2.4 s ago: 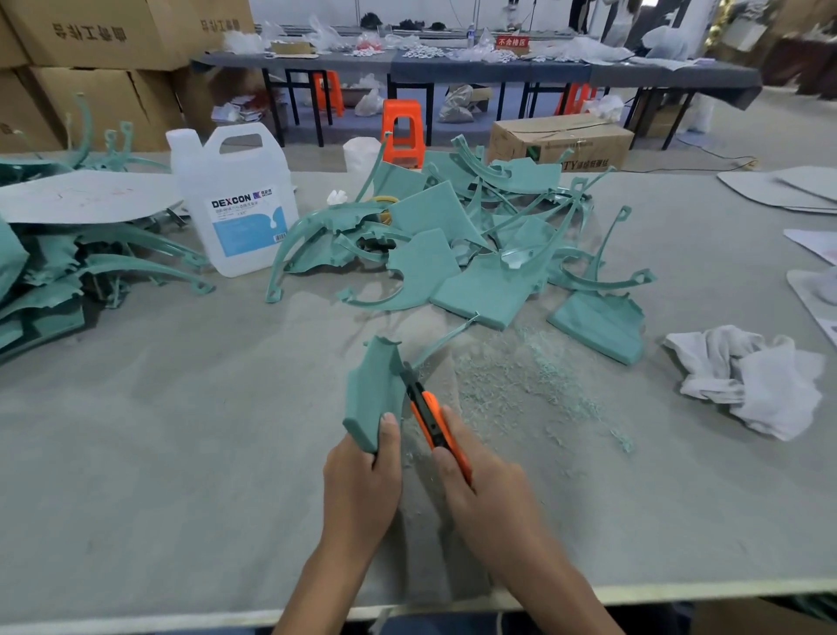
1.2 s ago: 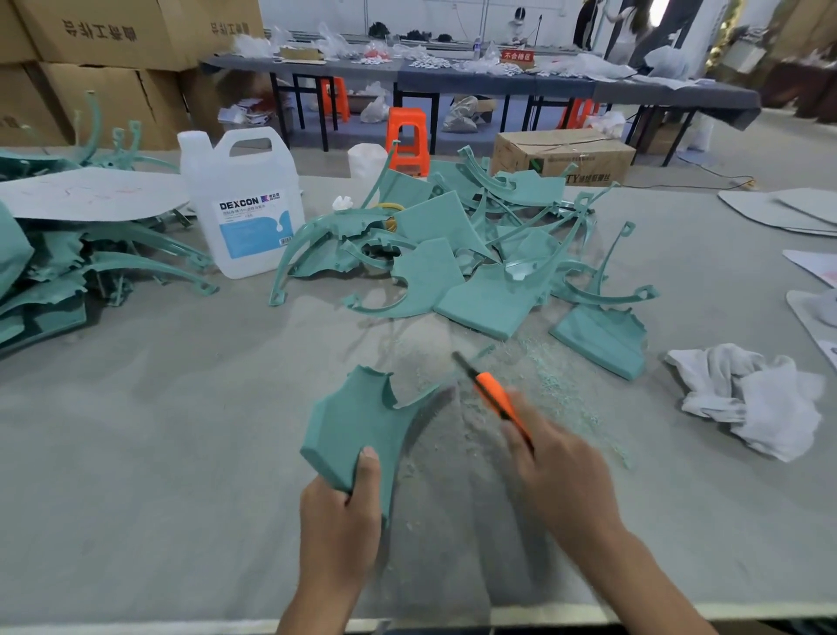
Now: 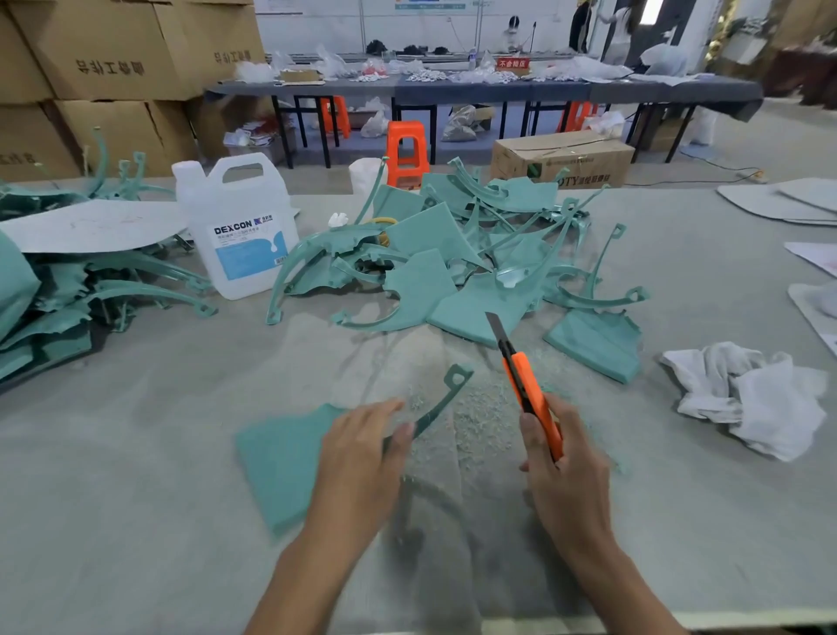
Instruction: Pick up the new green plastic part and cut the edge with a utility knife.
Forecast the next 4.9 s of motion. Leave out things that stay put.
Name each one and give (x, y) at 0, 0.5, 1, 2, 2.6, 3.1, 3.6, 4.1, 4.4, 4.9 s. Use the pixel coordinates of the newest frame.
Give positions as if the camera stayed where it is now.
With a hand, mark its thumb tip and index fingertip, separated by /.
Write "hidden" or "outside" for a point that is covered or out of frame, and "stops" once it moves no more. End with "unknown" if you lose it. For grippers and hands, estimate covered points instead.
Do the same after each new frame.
green plastic part: (290, 461) (276, 391) (269, 407) (338, 471) (362, 448) (359, 411) (347, 431) (335, 466) (334, 459) (335, 455)
orange utility knife: (527, 386) (496, 418) (503, 420) (520, 407) (525, 405) (514, 403) (397, 439) (405, 430) (436, 403) (458, 354)
left hand: (405, 418)/(402, 404) (395, 416)/(396, 415) (391, 416)/(399, 415) (422, 367)/(427, 369) (375, 506)/(361, 418) (351, 438)/(351, 446) (352, 440)/(330, 480) (338, 478)/(339, 485) (332, 478)/(339, 472) (329, 471)/(335, 462)
right hand: (530, 421)/(534, 400) (502, 447)/(509, 419) (510, 439)/(514, 414) (530, 425)/(528, 412) (535, 423)/(534, 411) (525, 439)/(525, 416) (415, 486)/(405, 416) (429, 455)/(406, 403) (449, 422)/(425, 393) (473, 360)/(458, 346)

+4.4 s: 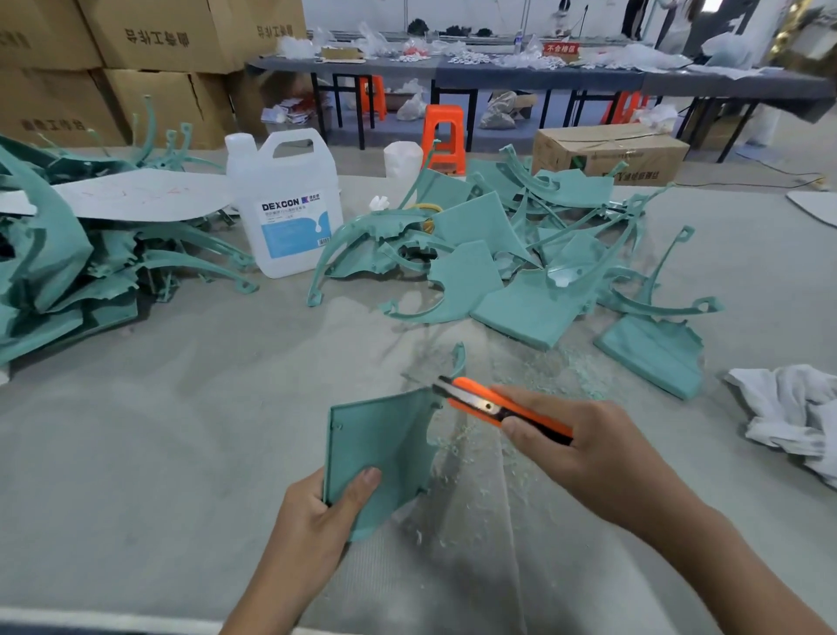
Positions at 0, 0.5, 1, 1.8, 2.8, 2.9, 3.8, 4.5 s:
green plastic part: (379, 452) (380, 448) (376, 440) (379, 447) (404, 407) (395, 373) (437, 424) (387, 504)
orange utility knife: (494, 406) (505, 351) (492, 386) (505, 365) (621, 417) (625, 419) (462, 512) (496, 460)
left hand: (377, 472)/(382, 466) (374, 464)/(379, 455) (371, 459)/(375, 443) (371, 460)/(375, 445) (365, 405)/(328, 349) (355, 352)/(354, 300) (423, 421)/(410, 416) (435, 442)/(437, 447)
right hand: (507, 427)/(484, 395) (521, 360)/(506, 343) (507, 406)/(495, 365) (522, 372)/(510, 360) (626, 441)/(610, 427) (628, 448)/(612, 436) (423, 533)/(431, 505) (444, 482)/(440, 435)

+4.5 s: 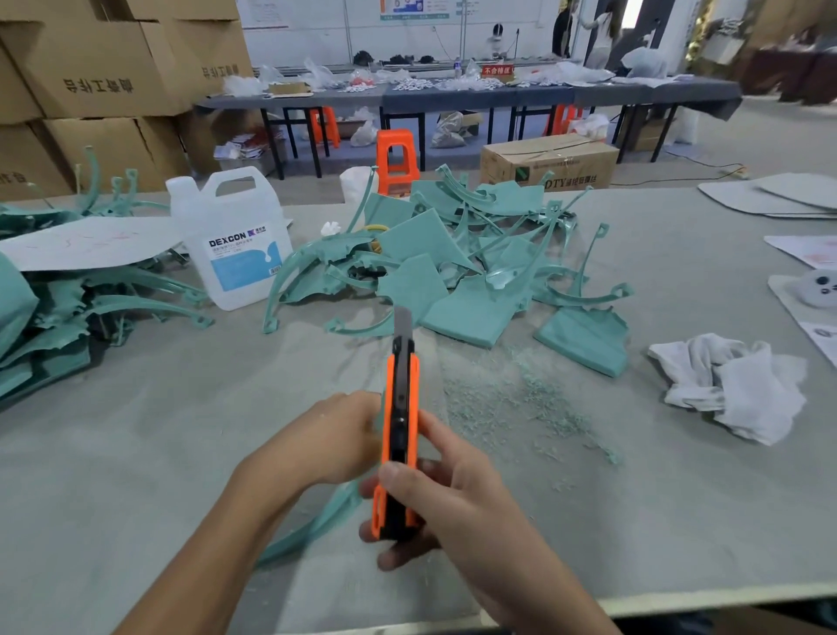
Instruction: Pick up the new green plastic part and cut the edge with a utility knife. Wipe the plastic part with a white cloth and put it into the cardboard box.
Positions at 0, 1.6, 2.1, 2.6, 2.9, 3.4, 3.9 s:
green plastic part: (343, 504) (365, 460) (373, 561) (377, 594) (431, 581) (393, 418) (405, 306)
orange utility knife: (399, 432) (523, 472) stops
white cloth: (730, 382) hidden (552, 388) (436, 470) (505, 324) (454, 330) (425, 359)
left hand: (384, 441)/(386, 445) (326, 430)/(357, 428) (354, 583)/(371, 524) outside/(344, 571) outside/(396, 532) (380, 365)/(425, 350) (389, 348)/(458, 359)

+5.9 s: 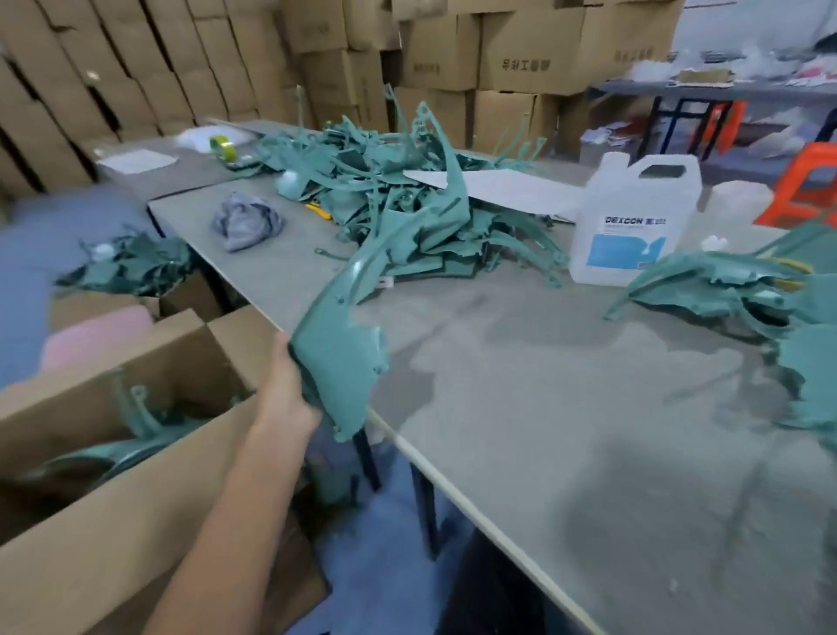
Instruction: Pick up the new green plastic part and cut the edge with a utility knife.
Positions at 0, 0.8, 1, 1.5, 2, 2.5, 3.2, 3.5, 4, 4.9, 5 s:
green plastic part: (808, 360) (808, 360) (808, 360) (801, 382) (644, 392) (623, 369) (674, 434) (711, 449) (704, 446) (696, 441) (697, 442)

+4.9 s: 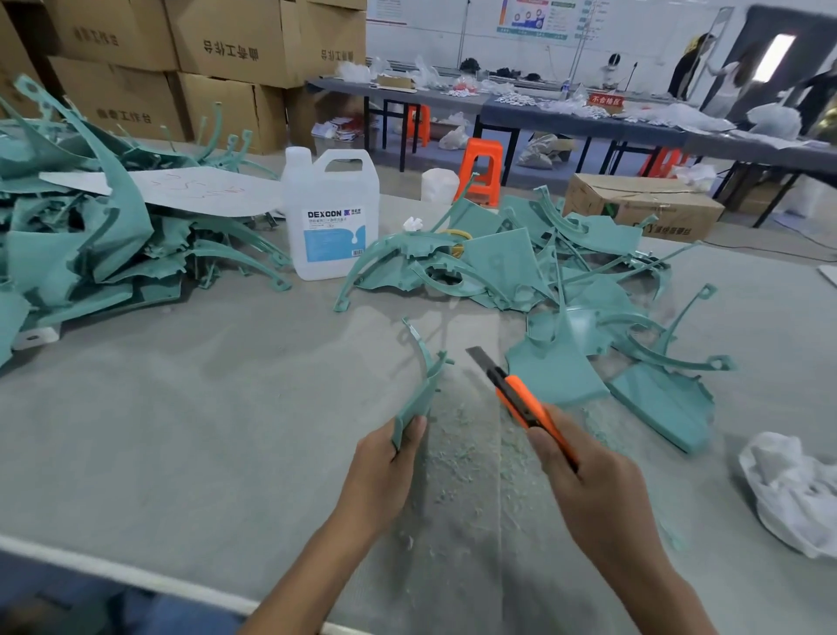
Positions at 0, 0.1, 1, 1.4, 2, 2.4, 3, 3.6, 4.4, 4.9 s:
orange utility knife: (526, 405) (502, 420) (514, 405) (570, 407) (583, 451) (534, 483) (541, 475) (550, 471) (513, 499) (523, 492)
green plastic part: (418, 399) (419, 401) (428, 409) (448, 418) (444, 462) (437, 424) (445, 428) (442, 438) (435, 441) (433, 443)
left hand: (417, 416)/(414, 446) (417, 417)/(405, 451) (428, 422)/(435, 416) (426, 442)/(452, 416) (481, 517)/(452, 431) (465, 462)/(431, 395) (462, 463)/(433, 396) (436, 478)/(437, 416) (452, 490)/(412, 411) (450, 485)/(409, 411)
right hand: (536, 436)/(526, 403) (519, 447)/(505, 413) (530, 434)/(516, 408) (578, 441)/(567, 424) (581, 487)/(587, 481) (541, 513)/(549, 505) (545, 513)/(550, 502) (558, 504)/(558, 484) (528, 527)/(536, 522) (535, 520)/(543, 518)

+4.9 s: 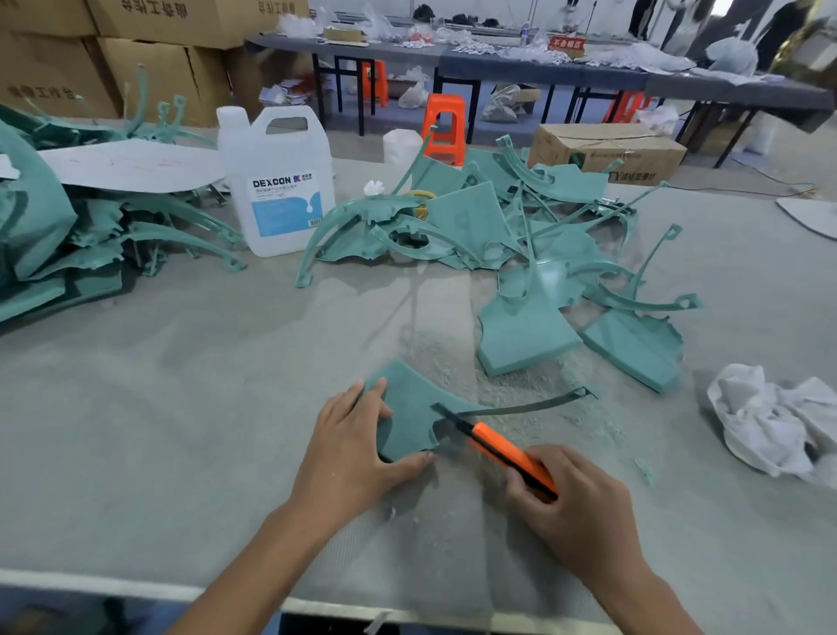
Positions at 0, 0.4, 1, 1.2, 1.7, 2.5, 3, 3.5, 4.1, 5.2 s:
orange utility knife: (501, 449) (499, 453) (504, 443) (504, 442) (501, 441) (500, 437) (504, 422) (573, 385) (588, 383) (542, 430)
green plastic part: (412, 411) (410, 408) (410, 409) (413, 412) (420, 431) (422, 431) (422, 430) (424, 432) (427, 431) (330, 329)
left hand: (428, 452)/(382, 382) (432, 449)/(383, 390) (438, 451)/(390, 396) (445, 448)/(400, 391) (461, 461)/(409, 394) (458, 460)/(408, 387) (457, 462)/(407, 390) (459, 460)/(408, 391) (462, 459)/(409, 393) (451, 386)/(459, 375)
right hand: (514, 475)/(522, 472) (506, 484)/(521, 478) (506, 475)/(523, 470) (508, 471)/(524, 468) (514, 469)/(521, 458) (523, 463)/(527, 445) (508, 444)/(520, 431) (569, 408)/(587, 404) (590, 407)/(607, 397) (542, 459)/(555, 443)

